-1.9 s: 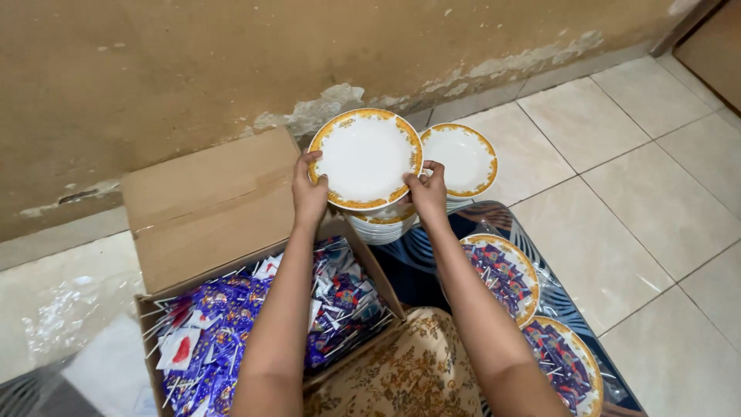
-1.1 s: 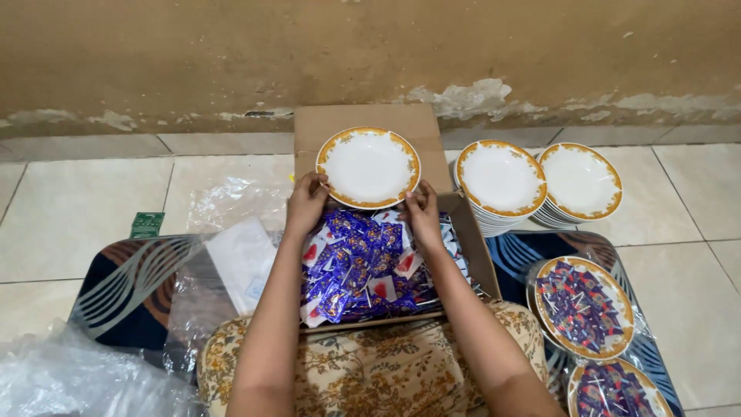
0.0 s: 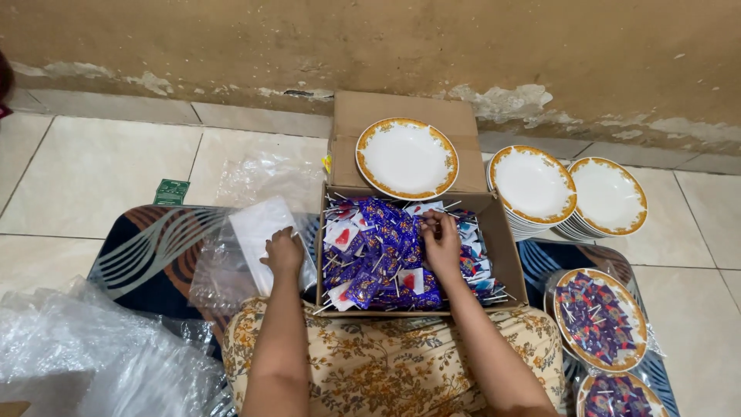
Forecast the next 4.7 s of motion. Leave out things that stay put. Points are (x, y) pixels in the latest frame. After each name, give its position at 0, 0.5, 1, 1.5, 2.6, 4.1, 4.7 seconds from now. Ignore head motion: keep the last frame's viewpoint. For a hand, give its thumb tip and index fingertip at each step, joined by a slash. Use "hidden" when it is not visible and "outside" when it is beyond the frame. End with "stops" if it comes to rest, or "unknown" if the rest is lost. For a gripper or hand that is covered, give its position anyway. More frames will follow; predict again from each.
white plate with gold rim: (406, 159) (406, 159) (406, 159) (406, 159) (439, 269) (422, 195) (407, 188)
clear plastic bag: (269, 237) (321, 157) (353, 182) (360, 166) (359, 161) (382, 156) (380, 160)
left hand: (296, 236)/(291, 228) (308, 200)/(315, 187) (306, 218)/(303, 205) (370, 213)/(343, 206) (338, 190)/(337, 187) (377, 212)/(344, 190) (373, 210)/(369, 209)
right hand: (423, 225)/(426, 215) (427, 214)/(423, 208) (427, 200)/(435, 186) (400, 210)/(405, 199) (459, 250)/(452, 231) (424, 215)/(428, 210) (396, 225)/(394, 225)

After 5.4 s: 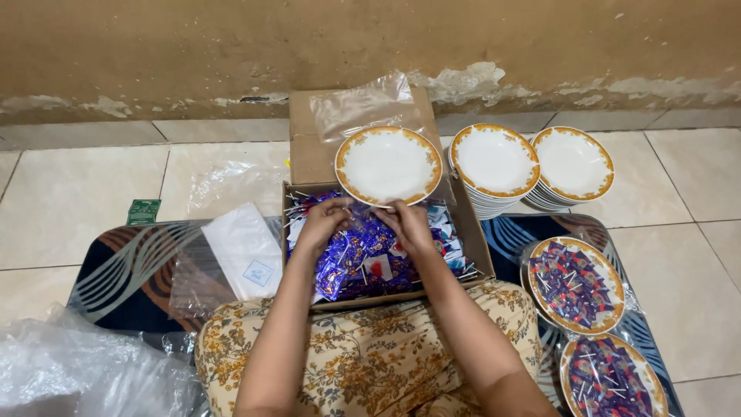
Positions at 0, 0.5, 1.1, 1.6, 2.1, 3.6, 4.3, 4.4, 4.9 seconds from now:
white plate with gold rim: (388, 166) (377, 160) (366, 149) (362, 141) stops
clear plastic bag: (368, 141) (369, 165) (360, 172) (361, 168) (368, 168) (367, 162) stops
left hand: (350, 212)/(350, 200) (339, 223)/(338, 209) (334, 231)/(332, 217) (335, 233)/(316, 207) (325, 219)/(327, 204) (328, 179)/(326, 195) (327, 192)/(333, 194) (327, 194)/(332, 195) (357, 216)/(338, 192)
right hand: (384, 200)/(387, 202) (374, 198)/(377, 200) (389, 175)/(392, 179) (392, 209)/(390, 196) (427, 214)/(442, 204) (435, 178)/(432, 193) (430, 175)/(424, 193) (421, 181)/(420, 190) (404, 194)/(418, 176)

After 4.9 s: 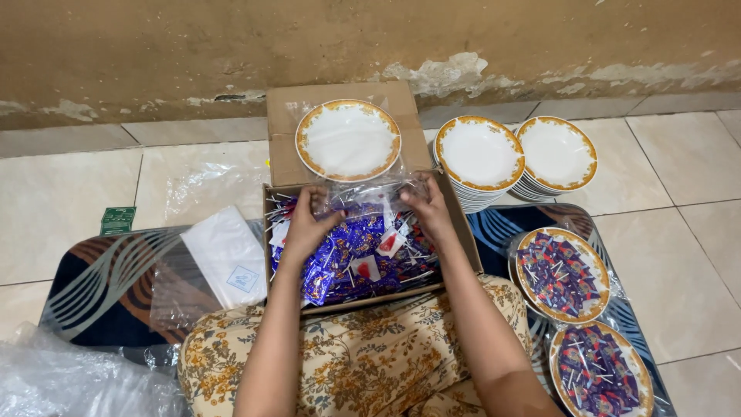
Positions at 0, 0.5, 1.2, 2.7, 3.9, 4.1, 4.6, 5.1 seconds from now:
left hand: (345, 217)/(325, 193) (310, 209)/(307, 185) (303, 211)/(301, 218) (300, 209)/(301, 202) (308, 171)/(314, 186) (308, 179)/(316, 181) (319, 187)/(326, 187) (313, 195)/(310, 203)
right hand: (392, 193)/(406, 174) (424, 189)/(425, 169) (415, 178)/(423, 167) (421, 183)/(424, 167) (405, 167)/(412, 187) (408, 167)/(413, 188) (420, 166)/(423, 185) (406, 162)/(410, 186)

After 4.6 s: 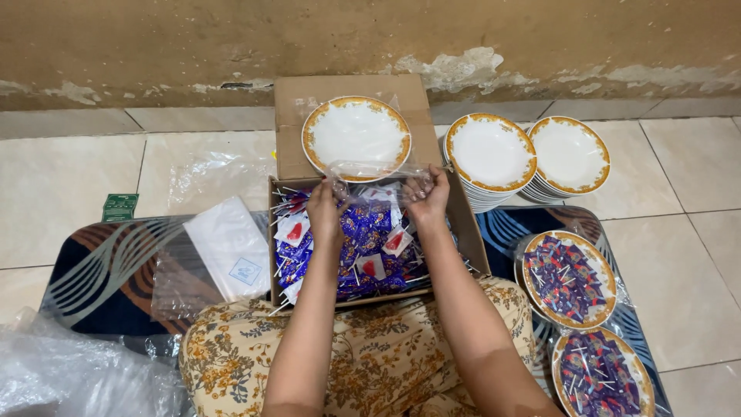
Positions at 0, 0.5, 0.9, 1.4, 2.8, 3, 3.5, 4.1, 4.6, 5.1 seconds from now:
left hand: (327, 182)/(334, 182) (320, 189)/(316, 197) (303, 181)/(310, 177) (314, 176)/(304, 173) (321, 205)/(319, 187) (315, 176)/(316, 182) (308, 177)/(309, 186) (318, 168)/(310, 165) (330, 197)/(338, 179) (332, 190)/(338, 147)
right hand: (431, 164)/(433, 183) (418, 160)/(421, 185) (424, 171)/(415, 177) (443, 156)/(430, 157) (414, 168)/(420, 177) (406, 168)/(419, 180) (404, 173)/(419, 186) (423, 156)/(419, 155) (402, 185)/(396, 172) (406, 188)/(398, 146)

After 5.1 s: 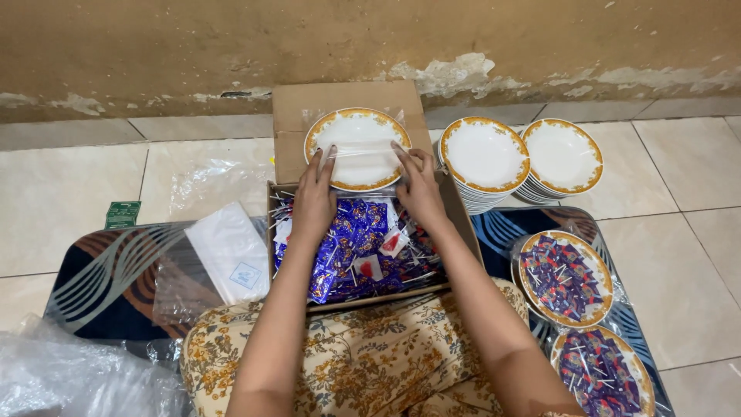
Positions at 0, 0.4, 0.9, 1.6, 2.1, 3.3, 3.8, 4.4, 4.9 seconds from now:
purple-wrapped red lollipop: (367, 269) (367, 269) (367, 262) (381, 266) (387, 240) (374, 211) (366, 175) (352, 157) (352, 144)
left hand: (329, 193)/(334, 150) (320, 224)/(322, 204) (331, 246)/(327, 227) (325, 243)/(324, 224) (319, 240)/(320, 227) (345, 247)/(343, 243) (330, 242)/(327, 228) (319, 239)/(316, 233) (306, 236)/(302, 234)
right hand: (401, 189)/(392, 148) (430, 201)/(427, 197) (358, 270)/(349, 245) (381, 265)/(378, 253) (392, 243)/(394, 231) (371, 219)/(367, 232) (378, 188)/(384, 168) (356, 182)/(366, 180) (349, 170)/(365, 162)

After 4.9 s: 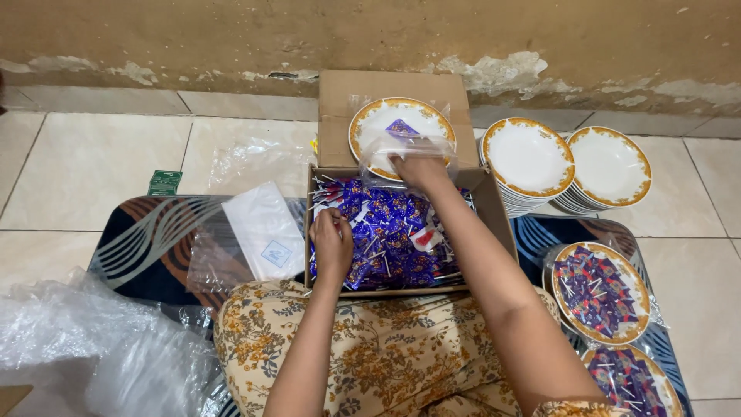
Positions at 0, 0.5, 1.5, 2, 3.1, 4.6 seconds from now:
purple-wrapped red lollipop: hidden hidden hidden (390, 228) (402, 152) (391, 133)
left hand: (343, 221)/(340, 219) (347, 221)/(345, 219) (340, 217)/(338, 214) (346, 218)/(343, 214) (345, 223)/(346, 218) (355, 213)/(353, 191)
right hand: (393, 159)/(408, 153) (392, 153)/(412, 147) (385, 227)/(383, 221) (390, 228)/(389, 226) (409, 167)/(408, 165) (394, 186)/(388, 171)

